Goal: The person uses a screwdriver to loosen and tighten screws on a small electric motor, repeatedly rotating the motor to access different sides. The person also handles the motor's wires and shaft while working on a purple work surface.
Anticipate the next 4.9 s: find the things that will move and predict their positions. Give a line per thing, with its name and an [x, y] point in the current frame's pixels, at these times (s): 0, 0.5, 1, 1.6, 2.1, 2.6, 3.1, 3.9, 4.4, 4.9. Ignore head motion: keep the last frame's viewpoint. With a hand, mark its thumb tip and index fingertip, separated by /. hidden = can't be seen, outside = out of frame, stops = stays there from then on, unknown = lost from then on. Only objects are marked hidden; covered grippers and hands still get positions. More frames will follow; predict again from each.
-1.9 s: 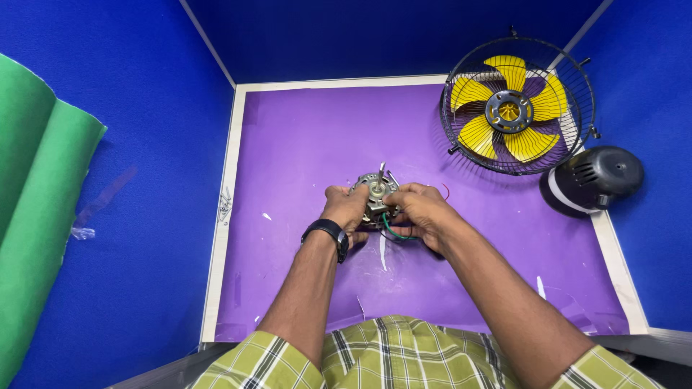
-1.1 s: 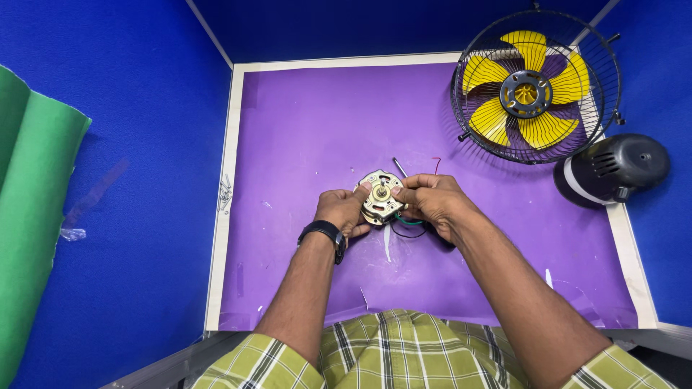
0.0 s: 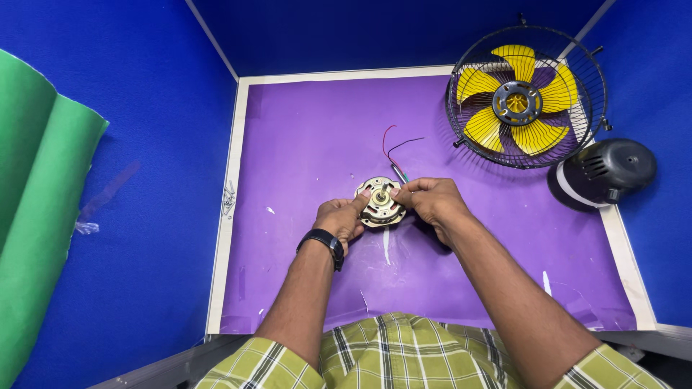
left hand: [368, 191]/[363, 207] [366, 192]/[365, 208] [367, 189]/[366, 212] [378, 204]/[377, 223] [367, 196]/[366, 207] [369, 189]/[367, 200] [373, 193]/[366, 202] [381, 200]/[373, 209] [377, 198]/[365, 193] [379, 196]/[371, 211]
right hand: [391, 195]/[397, 197] [388, 190]/[407, 185] [390, 197]/[407, 211] [395, 188]/[397, 194] [394, 191]/[399, 199] [392, 194]/[402, 202] [389, 194]/[400, 202] [393, 197]/[406, 205] [395, 194]/[402, 209] [400, 200]/[404, 212]

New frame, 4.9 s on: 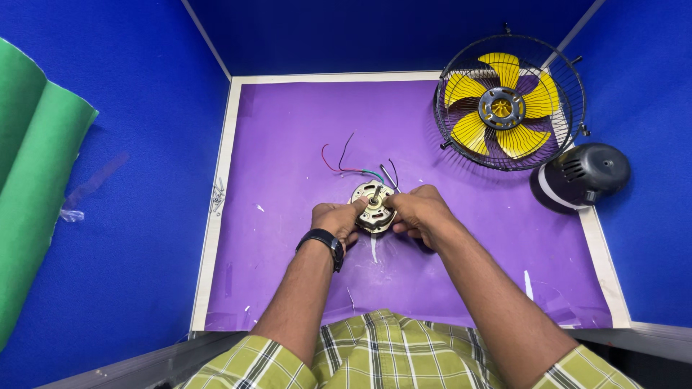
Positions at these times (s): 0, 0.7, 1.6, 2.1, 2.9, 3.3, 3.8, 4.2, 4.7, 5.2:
black-handled screwdriver: [397, 191] [397, 191] [397, 191] [397, 191] [407, 201] [408, 194] [410, 197] [409, 184] [395, 190] [393, 186]
left hand: [366, 198]/[358, 212] [364, 191]/[357, 198] [363, 190]/[352, 197] [377, 209]/[357, 185] [369, 199]/[362, 193] [366, 199]/[363, 194] [365, 199]/[360, 193] [370, 202]/[349, 183] [371, 197]/[351, 192] [374, 196]/[353, 193]
right hand: [387, 202]/[391, 214] [385, 198]/[394, 212] [382, 193]/[393, 205] [385, 196]/[390, 212] [406, 215]/[415, 208] [406, 205]/[416, 206] [411, 219]/[420, 210] [406, 198]/[415, 203] [406, 193]/[401, 205] [401, 194]/[394, 205]

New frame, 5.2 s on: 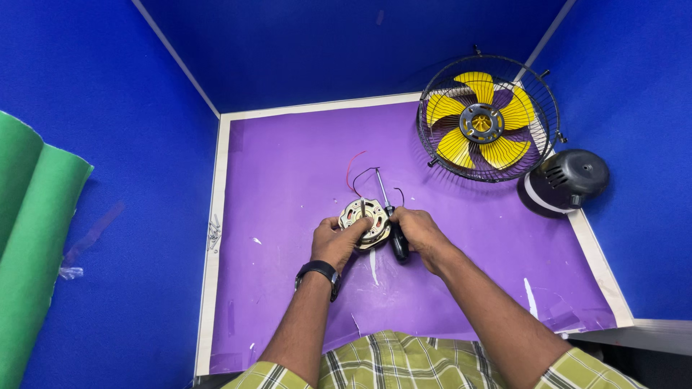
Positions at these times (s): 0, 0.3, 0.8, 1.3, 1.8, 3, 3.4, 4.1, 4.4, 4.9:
left hand: [368, 221]/[347, 220] [366, 220]/[347, 218] [365, 221]/[341, 213] [352, 224]/[330, 224] [347, 222]/[342, 231] [341, 217]/[336, 219] [339, 213]/[328, 220] [344, 211]/[343, 216] [346, 212]/[341, 216] [349, 214]/[338, 231]
right hand: [394, 216]/[388, 228] [392, 215]/[386, 227] [391, 210]/[382, 224] [373, 205]/[378, 207] [364, 219]/[375, 227] [363, 218]/[371, 225] [362, 216]/[369, 226] [362, 223]/[369, 235] [362, 216]/[368, 230] [362, 214]/[373, 229]

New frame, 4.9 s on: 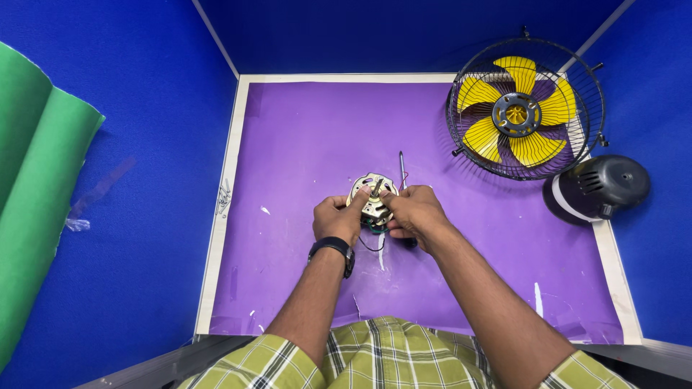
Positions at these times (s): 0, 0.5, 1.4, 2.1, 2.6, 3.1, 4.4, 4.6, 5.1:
small metal electric motor with wires: [373, 201] [373, 201] [373, 202] [377, 202] [354, 212] [355, 213] [372, 194] [372, 190] [374, 164]
left hand: [366, 191]/[353, 206] [350, 208]/[351, 208] [348, 205]/[350, 207] [353, 206]/[355, 206] [330, 218]/[333, 216] [328, 215]/[329, 222] [356, 197]/[358, 198] [360, 201]/[356, 192] [373, 179]/[359, 154]
right hand: [381, 192]/[389, 209] [385, 189]/[386, 203] [384, 197]/[385, 203] [386, 195]/[387, 202] [363, 206]/[367, 215] [366, 207]/[377, 195] [384, 181]/[396, 191] [390, 177]/[392, 184] [406, 158]/[383, 162]

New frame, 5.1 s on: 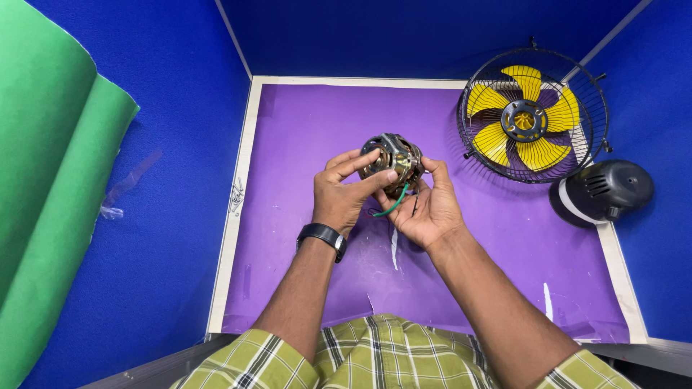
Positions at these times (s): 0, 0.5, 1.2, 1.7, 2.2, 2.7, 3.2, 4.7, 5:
small metal electric motor with wires: [391, 163] [394, 151] [406, 139] [385, 133] [384, 130] [392, 139] [376, 136] [396, 137] [396, 135]
left hand: [391, 177]/[378, 153] [402, 169]/[367, 128] [390, 169]/[369, 117] [359, 166]/[356, 122] [368, 162]/[357, 108] [403, 174]/[373, 120] [381, 156]/[353, 122] [385, 132]/[367, 110] [388, 144]/[367, 113]
right hand: [423, 157]/[399, 161] [428, 145]/[410, 146] [455, 128]/[433, 127] [434, 117]/[429, 120] [424, 115]/[424, 121] [427, 128]/[416, 135] [410, 136]/[400, 145] [444, 125]/[415, 129] [453, 117]/[418, 122]

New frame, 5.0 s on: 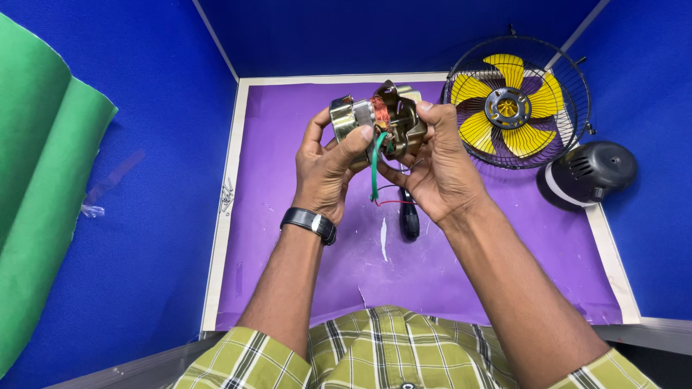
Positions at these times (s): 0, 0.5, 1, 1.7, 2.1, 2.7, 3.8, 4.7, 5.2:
small metal electric motor with wires: [374, 126] [347, 124] [351, 131] [387, 127] [369, 124] [368, 119] [361, 118] [367, 126] [386, 142]
left hand: [365, 134]/[347, 108] [322, 133]/[341, 118] [342, 137]/[344, 123] [379, 139]/[360, 110] [316, 136]/[364, 124] [339, 130]/[356, 101] [344, 120]/[351, 104] [355, 120]/[355, 123] [357, 130]/[372, 132]
right hand: [425, 103]/[394, 112] [386, 107]/[375, 121] [374, 128]/[366, 121] [397, 127]/[393, 128] [376, 129]/[377, 113] [364, 133]/[382, 94] [387, 115]/[370, 104] [386, 127]/[378, 129] [402, 132]/[395, 135]

